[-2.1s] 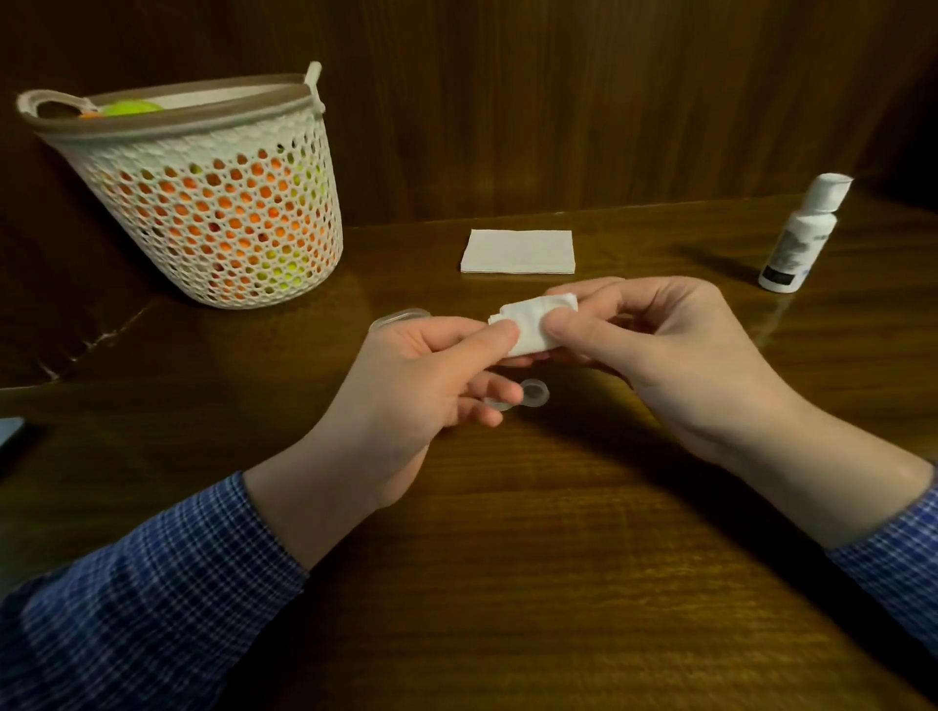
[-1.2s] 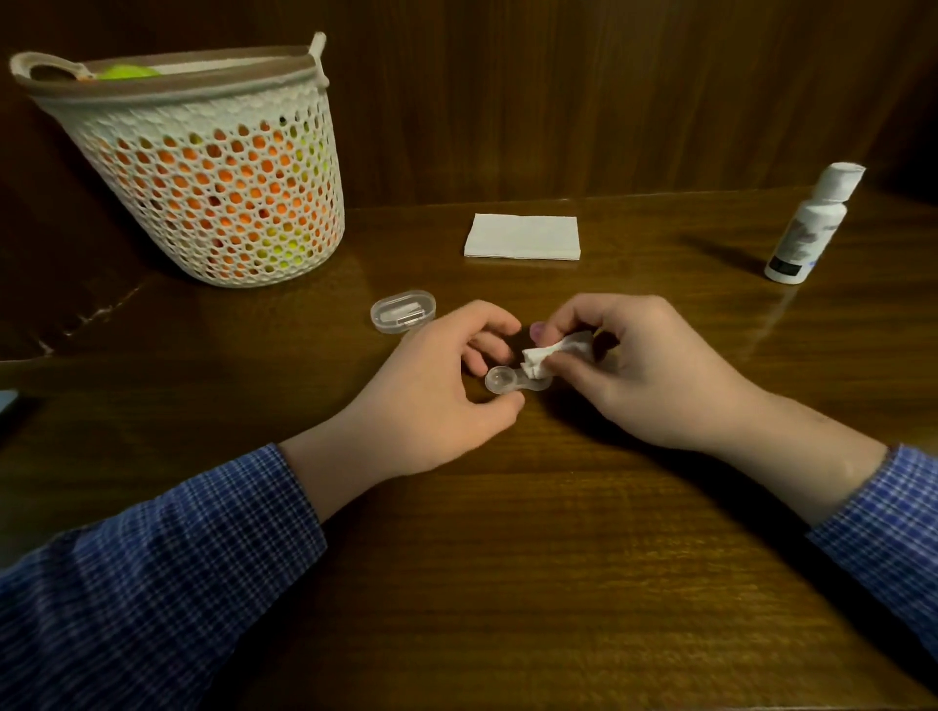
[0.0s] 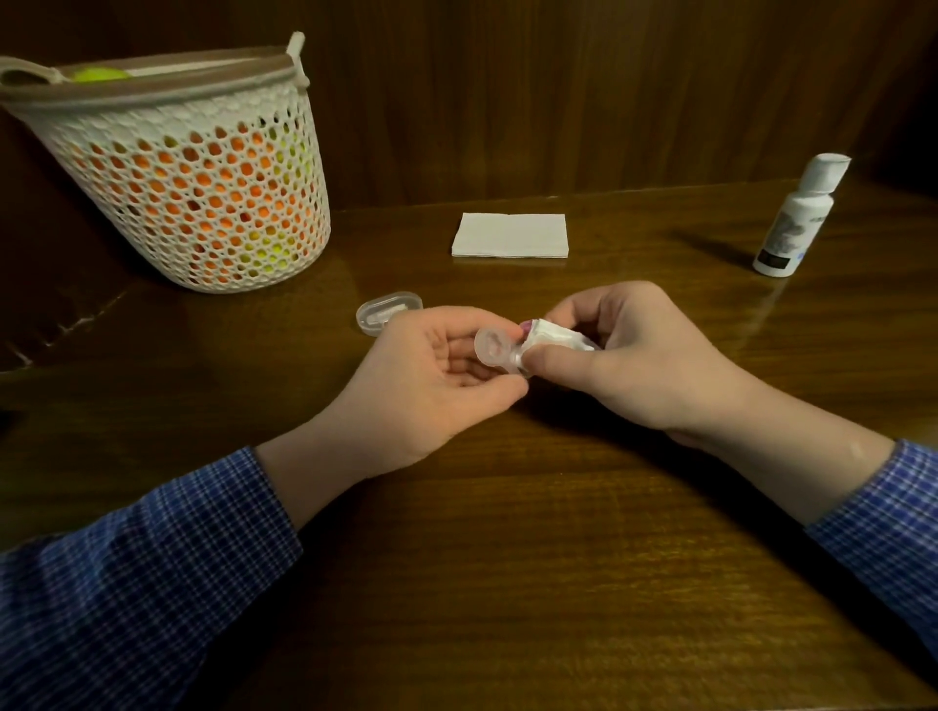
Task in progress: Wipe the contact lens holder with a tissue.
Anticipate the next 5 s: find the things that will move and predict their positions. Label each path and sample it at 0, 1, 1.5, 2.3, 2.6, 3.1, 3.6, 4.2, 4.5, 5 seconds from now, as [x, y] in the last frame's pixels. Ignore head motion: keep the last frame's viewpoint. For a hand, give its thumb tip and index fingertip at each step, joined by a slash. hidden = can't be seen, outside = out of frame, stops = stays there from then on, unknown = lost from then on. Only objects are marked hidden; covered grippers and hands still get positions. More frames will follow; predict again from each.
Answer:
small folded white tissue: [555, 337] [557, 334] [551, 328] [544, 326] [550, 329] [554, 340] [556, 343] [558, 337] [563, 338] [566, 314]
clear two-well contact lens holder: [509, 353] [508, 375] [516, 361] [503, 355] [504, 362] [511, 375] [512, 379] [520, 375] [520, 379] [512, 358]
left hand: [518, 389]/[535, 337] [503, 352]/[535, 359] [502, 337]/[537, 327] [506, 330]/[543, 339] [510, 339]/[544, 348] [508, 355]/[542, 366] [511, 357]/[543, 374] [505, 352]/[540, 347] [510, 356]/[538, 347] [499, 338]/[539, 334]
right hand: [515, 357]/[527, 356] [513, 348]/[532, 357] [516, 340]/[518, 353] [528, 322]/[538, 364] [517, 339]/[537, 356] [509, 355]/[532, 372] [511, 363]/[529, 379] [517, 350]/[536, 365] [515, 345]/[537, 357] [537, 320]/[539, 331]

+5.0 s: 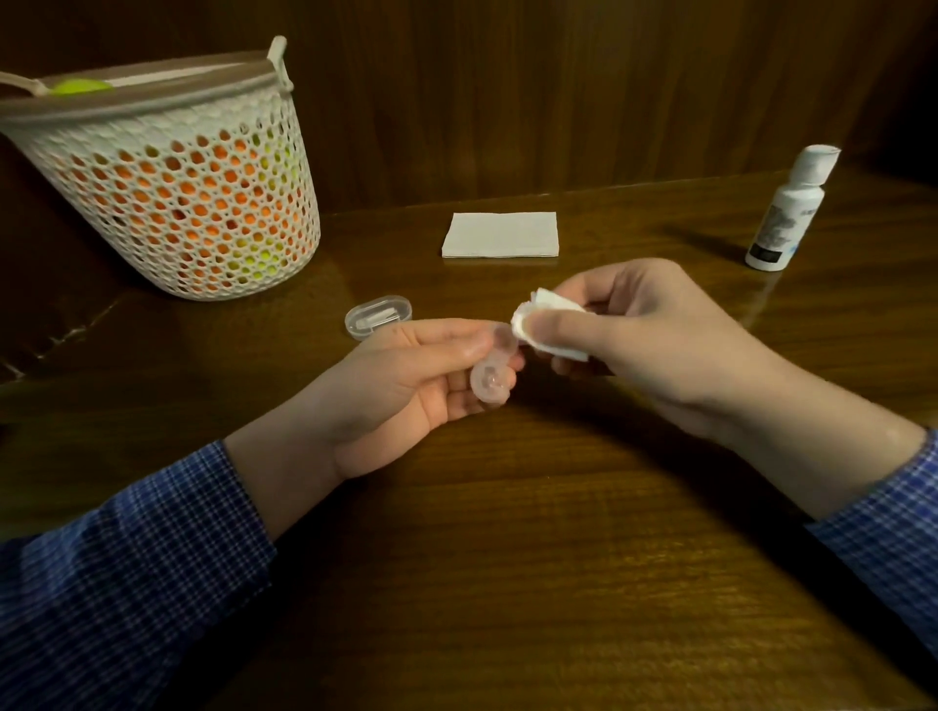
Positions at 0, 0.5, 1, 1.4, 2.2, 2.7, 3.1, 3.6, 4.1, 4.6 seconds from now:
small folded white tissue: [550, 317] [536, 324] [541, 332] [547, 301] [539, 348] [538, 356] [540, 350] [543, 342] [540, 342] [516, 316]
clear two-well contact lens holder: [497, 362] [492, 360] [503, 372] [491, 345] [498, 342] [490, 362] [496, 381] [510, 372] [485, 361] [488, 356]
left hand: [483, 343]/[525, 337] [487, 339]/[524, 346] [494, 356]/[524, 347] [486, 335]/[520, 329] [486, 349]/[505, 310] [496, 310]/[512, 380] [496, 369]/[522, 369] [508, 383]/[532, 333] [480, 349]/[513, 331] [484, 347]/[510, 323]
right hand: [521, 324]/[524, 335] [504, 340]/[516, 333] [497, 340]/[525, 342] [524, 310]/[523, 313] [489, 372]/[512, 349] [505, 370]/[509, 341] [503, 363]/[520, 345] [503, 361]/[521, 356] [500, 349]/[506, 353] [499, 329]/[518, 323]

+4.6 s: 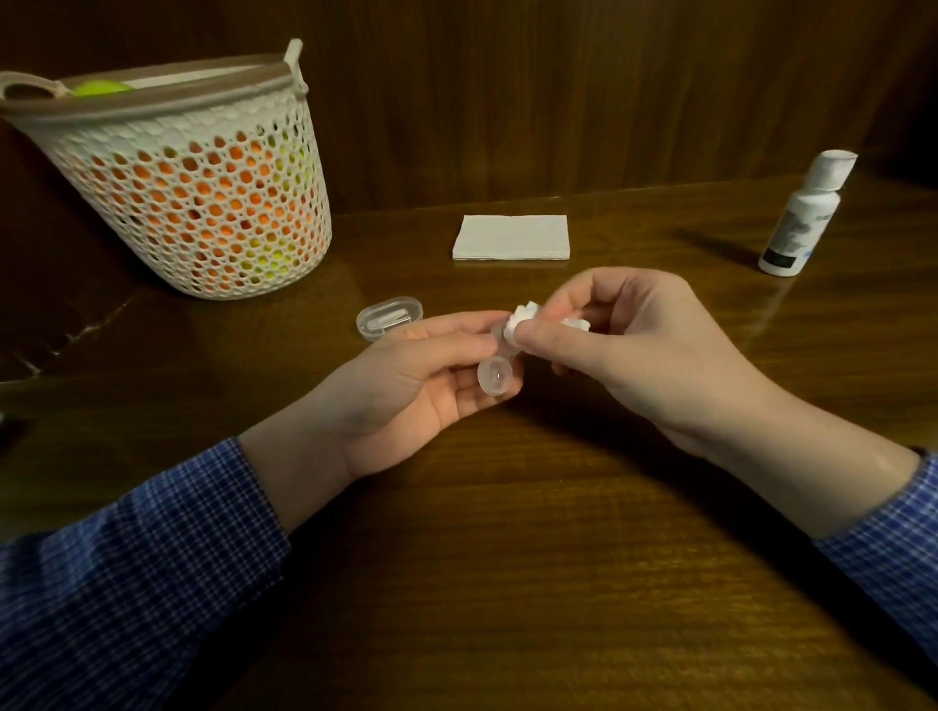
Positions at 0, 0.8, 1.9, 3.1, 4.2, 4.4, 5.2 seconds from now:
small folded white tissue: [531, 318] [541, 348] [551, 308] [523, 368] [547, 345] [558, 325] [562, 283]
clear two-well contact lens holder: [500, 358] [500, 360] [497, 348] [489, 347] [513, 377] [505, 362] [495, 398]
left hand: [497, 349]/[522, 325] [494, 348]/[521, 329] [487, 335]/[519, 311] [486, 332]/[497, 309] [499, 359]/[531, 339] [499, 347]/[520, 315] [510, 405]/[527, 350]
right hand: [514, 331]/[531, 325] [519, 356]/[491, 337] [535, 319]/[516, 319] [492, 384]/[471, 358] [522, 360]/[503, 370] [552, 337]/[523, 339] [556, 284]/[559, 278]

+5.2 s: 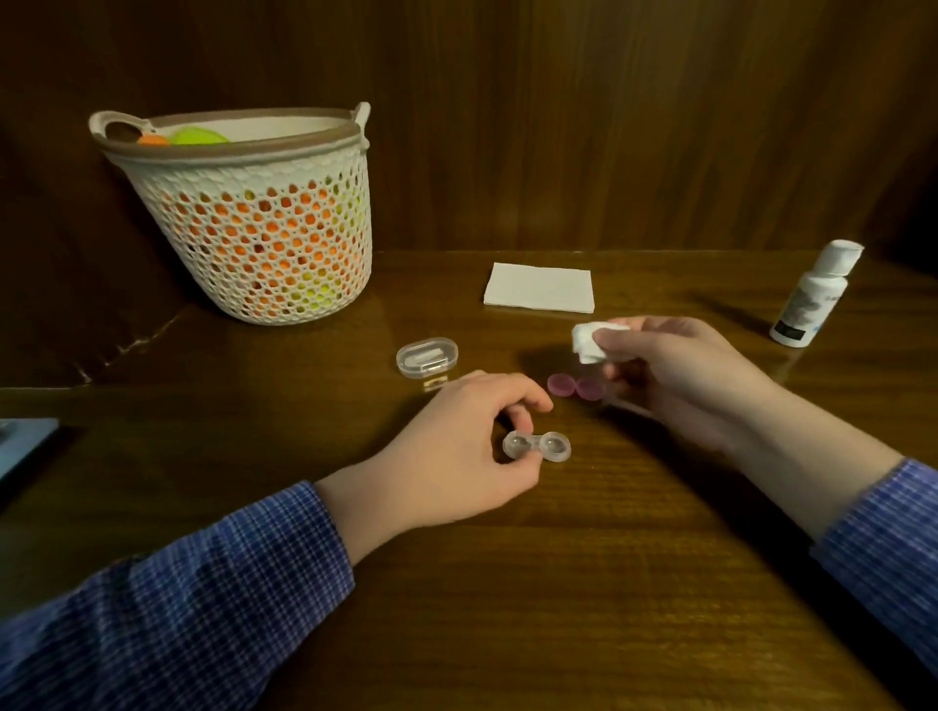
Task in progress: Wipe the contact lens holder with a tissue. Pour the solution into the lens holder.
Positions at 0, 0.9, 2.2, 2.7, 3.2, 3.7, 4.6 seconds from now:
small folded white tissue: [594, 340] [515, 285] stops
clear two-well contact lens holder: [536, 446] [548, 439] [589, 446] stops
white flip-top solution bottle: [813, 298] [813, 298] [601, 390] [597, 413] [595, 411] [592, 419] [636, 350]
left hand: [543, 452]/[562, 401] [554, 443]/[572, 398] [568, 352]/[573, 321] [557, 359]/[583, 365] [554, 355]/[590, 362] [549, 355]/[573, 383] [598, 358]/[600, 355]
right hand: [589, 341]/[591, 334] [564, 276]/[562, 272] [574, 419]/[573, 389] [562, 443]/[565, 397] [564, 445]/[566, 382] [560, 455]/[565, 391] [657, 348]/[606, 332]

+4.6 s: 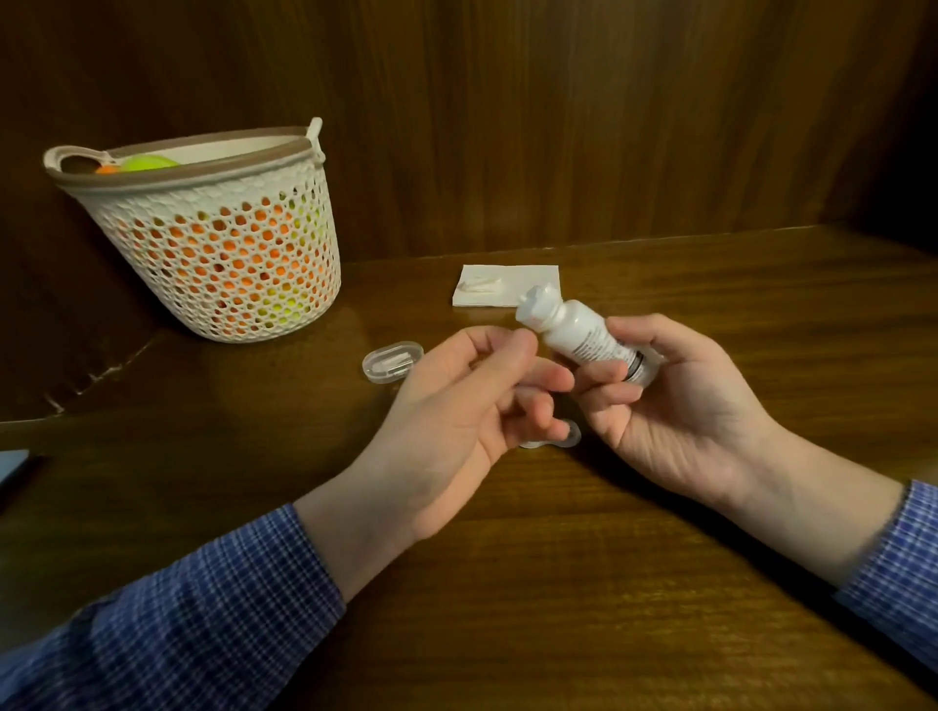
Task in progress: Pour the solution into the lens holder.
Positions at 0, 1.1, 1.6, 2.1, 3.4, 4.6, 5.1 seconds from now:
clear two-well contact lens holder: [550, 437] [550, 437] [550, 437] [557, 426] [560, 453] stops
white flip-top solution bottle: [585, 336] [634, 295] [643, 324] [657, 331] [623, 374] [621, 380] [621, 382]
left hand: [529, 344]/[542, 343] [571, 358]/[553, 319] [553, 448]/[555, 403] [556, 450]/[552, 427] [561, 471]/[551, 454] [560, 473]/[546, 464] [560, 475]/[546, 466]
right hand: [600, 331]/[555, 321] [657, 277]/[596, 304] [654, 304]/[615, 333] [665, 290]/[624, 328] [605, 375]/[593, 375] [601, 374]/[593, 377] [615, 371]/[593, 374]

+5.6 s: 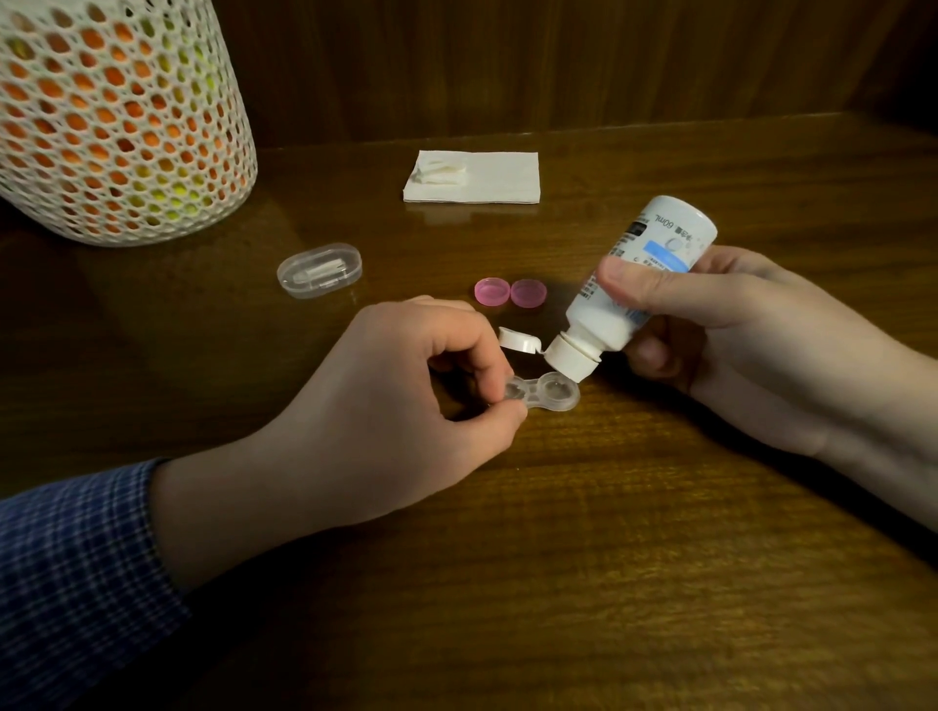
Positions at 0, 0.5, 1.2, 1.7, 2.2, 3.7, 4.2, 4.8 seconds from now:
right hand: [613, 268]/[583, 282] [614, 264]/[583, 279] [607, 263]/[584, 281] [608, 256]/[579, 277] [610, 255]/[586, 274] [605, 255]/[581, 277] [604, 254]/[580, 276] [609, 239]/[595, 268]

